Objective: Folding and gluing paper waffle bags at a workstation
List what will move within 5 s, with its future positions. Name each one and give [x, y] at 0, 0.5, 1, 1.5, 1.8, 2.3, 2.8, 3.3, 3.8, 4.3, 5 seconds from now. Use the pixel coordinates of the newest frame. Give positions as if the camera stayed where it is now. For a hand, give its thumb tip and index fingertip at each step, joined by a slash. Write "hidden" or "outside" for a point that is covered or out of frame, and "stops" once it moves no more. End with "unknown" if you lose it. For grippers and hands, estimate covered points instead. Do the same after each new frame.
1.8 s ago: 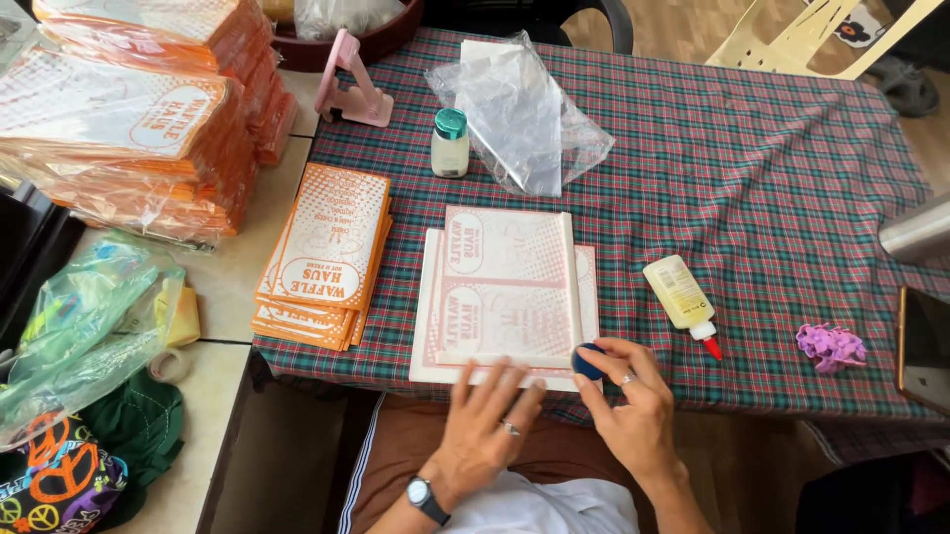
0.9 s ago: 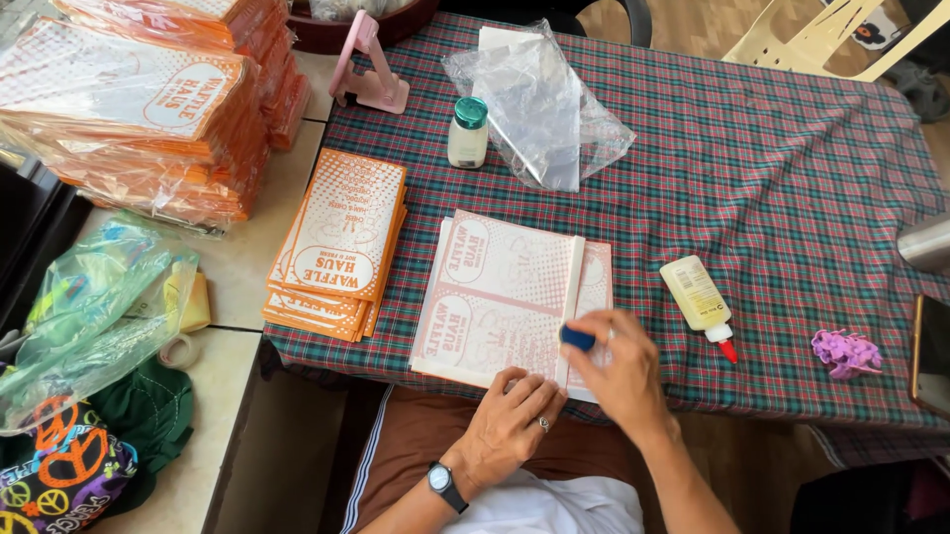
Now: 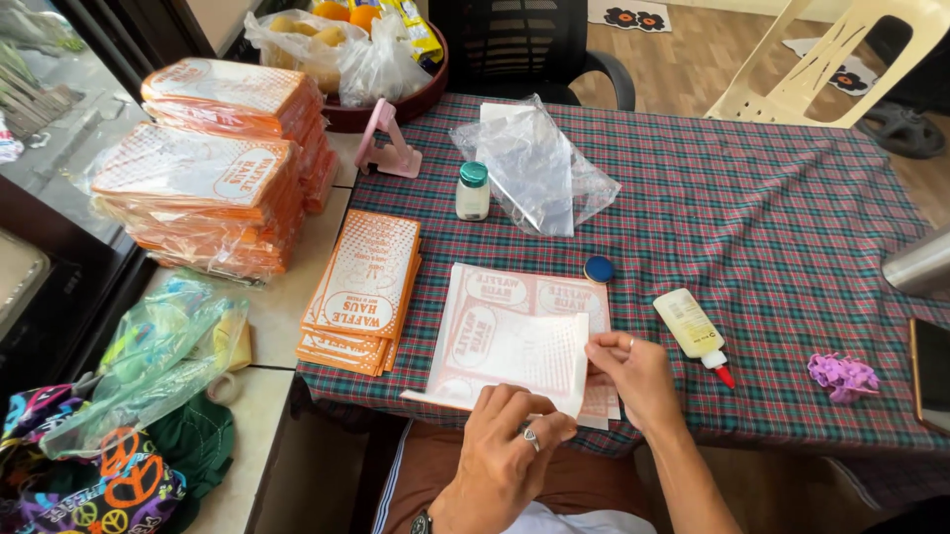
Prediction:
Waffle Haus paper bag sheet: [512, 360] [481, 420] [507, 423] [503, 453] [515, 460] [521, 467] [518, 468] [555, 298] [528, 336] stops
left hand: [557, 422]/[568, 424] [548, 401]/[549, 365] [546, 401]/[539, 396] [518, 386]/[515, 392] [518, 403]/[513, 402] [523, 419]/[517, 415] [521, 419]/[513, 416] [505, 372]/[531, 363] [485, 405]/[501, 400] [505, 402]/[506, 402] [505, 392]/[502, 401]
right hand: [588, 348]/[585, 344] [570, 424]/[564, 412] [584, 429]/[569, 404] [576, 487]/[575, 475] [591, 475]/[593, 466] [598, 482]/[597, 473] [578, 471]/[584, 443] [606, 366]/[605, 367] [570, 397]/[557, 391] [572, 397]/[557, 394] [568, 395]/[560, 398]

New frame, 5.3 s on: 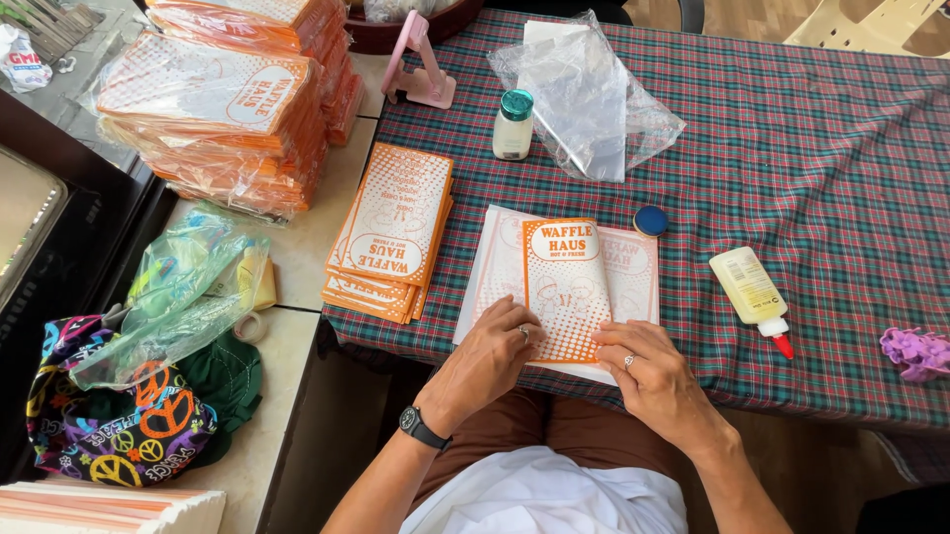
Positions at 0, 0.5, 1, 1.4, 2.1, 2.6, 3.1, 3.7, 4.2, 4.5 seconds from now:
round blue lid: [650, 221] [657, 220] [654, 344] [606, 323] [564, 298] [602, 352] [709, 332] [707, 328] [712, 326] [715, 327]
Waffle Haus paper bag sheet: [566, 291] [570, 292] [570, 290] [565, 289] [564, 281] [566, 292] [581, 312] [509, 267] [407, 203] [395, 215]
left hand: [538, 339]/[544, 344] [538, 354]/[543, 340] [535, 352]/[539, 339] [552, 357]/[527, 368] [531, 348]/[543, 299] [526, 352]/[542, 305] [546, 374]/[566, 352] [453, 269]/[470, 240] [418, 184]/[392, 182] [512, 373]/[479, 298]
right hand: [606, 355]/[597, 358] [643, 227]/[653, 221] [634, 352]/[640, 335] [587, 328]/[598, 315] [550, 309]/[554, 289] [583, 359]/[589, 343] [705, 341]/[700, 326] [699, 341]/[700, 321] [701, 342]/[707, 321] [638, 392]/[646, 363]

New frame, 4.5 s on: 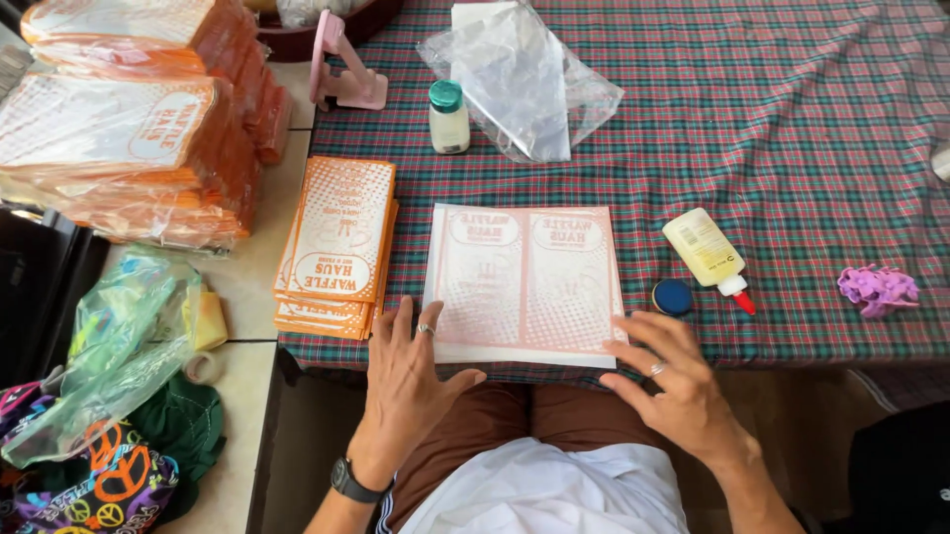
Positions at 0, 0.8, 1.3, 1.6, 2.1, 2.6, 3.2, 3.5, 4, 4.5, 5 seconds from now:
stack of unfolded printed sheets: [525, 282] [531, 282] [529, 282] [531, 283] [539, 281] [545, 286] [557, 265] stops
left hand: [481, 372]/[435, 301] [466, 365]/[442, 316] [473, 348]/[429, 304] [456, 315]/[435, 303] [461, 318]/[450, 292] [448, 316]/[446, 294] [472, 306]/[474, 300] [485, 304]/[481, 295] [492, 293]/[482, 291] stops
right hand: [605, 373]/[608, 343] [618, 358]/[621, 338] [617, 346]/[624, 322] [610, 335]/[628, 301] [611, 332]/[632, 280] [612, 311]/[653, 252] [611, 307]/[624, 298] [591, 320]/[613, 298] [600, 308]/[615, 289] [596, 300]/[612, 282] [599, 299]/[609, 286]

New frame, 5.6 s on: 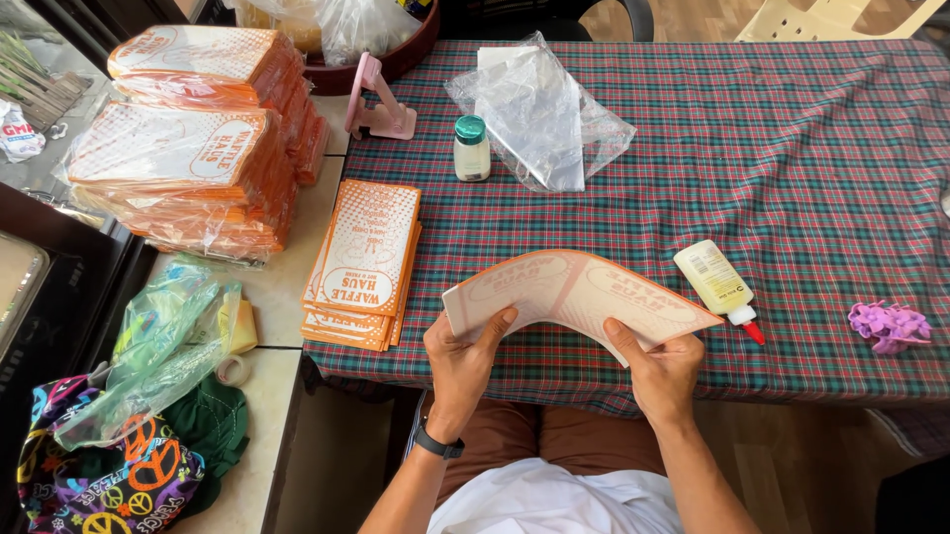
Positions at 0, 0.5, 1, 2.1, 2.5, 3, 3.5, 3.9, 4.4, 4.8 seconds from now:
stack of unfolded printed sheets: [568, 286] [569, 295] [569, 295] [568, 295] [563, 296] [562, 292] [544, 306] stops
left hand: [517, 309]/[507, 309] [517, 309]/[508, 310] [511, 310]/[503, 316] [508, 302]/[500, 316] [508, 304]/[498, 318] [506, 303]/[479, 328] [524, 355]/[526, 346] [535, 377]/[525, 377] stops
right hand: [608, 321]/[622, 304] [606, 324]/[621, 305] [609, 325]/[622, 309] [613, 328]/[624, 311] [626, 339]/[637, 327] [626, 327]/[636, 324] [620, 339]/[628, 330] [624, 340]/[629, 332] [623, 339]/[632, 326] [607, 341]/[610, 324]

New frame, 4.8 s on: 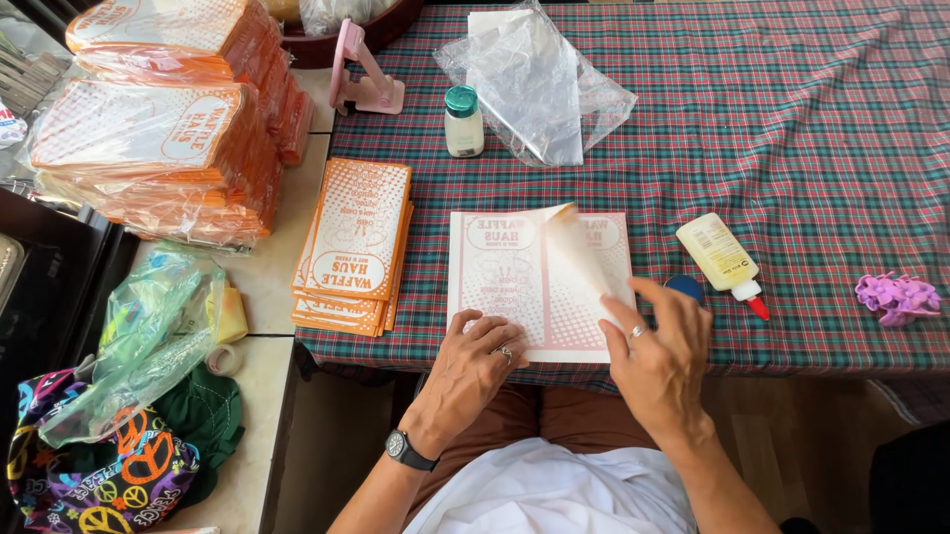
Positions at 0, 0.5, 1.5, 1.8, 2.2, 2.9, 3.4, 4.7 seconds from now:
left hand: [532, 354]/[522, 355] [531, 355]/[521, 354] [529, 351]/[523, 349] [523, 341]/[515, 352] [525, 351]/[514, 353] [463, 359]/[454, 343] [462, 344]/[454, 347] [463, 335]/[449, 344]
right hand: [604, 318]/[607, 301] [558, 363]/[558, 347] [560, 352]/[560, 345] [554, 355]/[556, 342] [549, 355]/[552, 352] [548, 357]/[552, 351] [548, 345]/[553, 350] [553, 344]/[555, 340]

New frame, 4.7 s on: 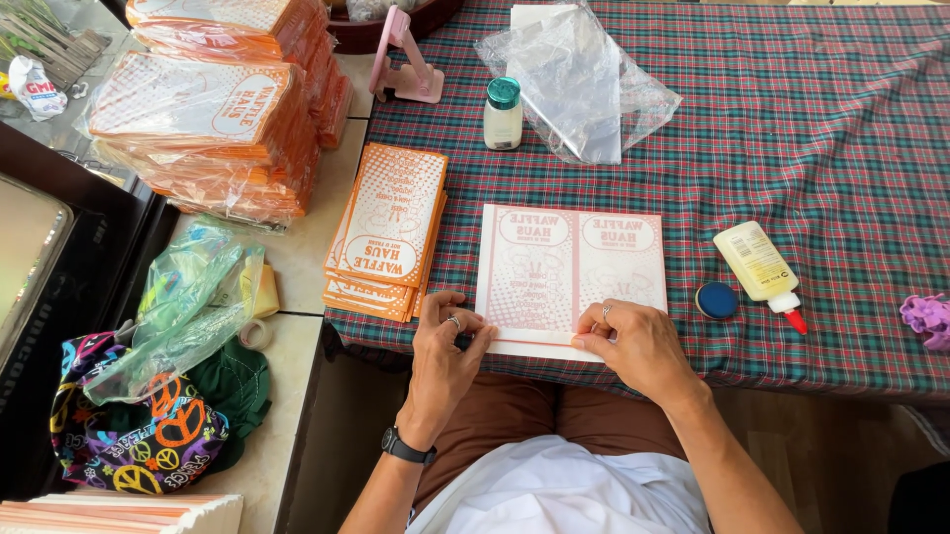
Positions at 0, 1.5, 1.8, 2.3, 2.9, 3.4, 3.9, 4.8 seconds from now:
round blue lid: [717, 301] [717, 301] [717, 301] [717, 301] [717, 301] [717, 301] [715, 304] [644, 354]
left hand: [491, 324]/[476, 332] [541, 388]/[554, 339] [549, 412]/[572, 341] [551, 412]/[585, 339] [548, 409]/[595, 341] [547, 404]/[591, 339] [545, 407]/[589, 340] [540, 379]/[588, 343]
right hand: [579, 340]/[582, 337] [580, 344]/[594, 337] [612, 348]/[614, 341] [611, 346]/[614, 340] [634, 350]/[639, 345] [643, 352]/[651, 337] [702, 322]/[717, 303] [638, 372]/[631, 350]

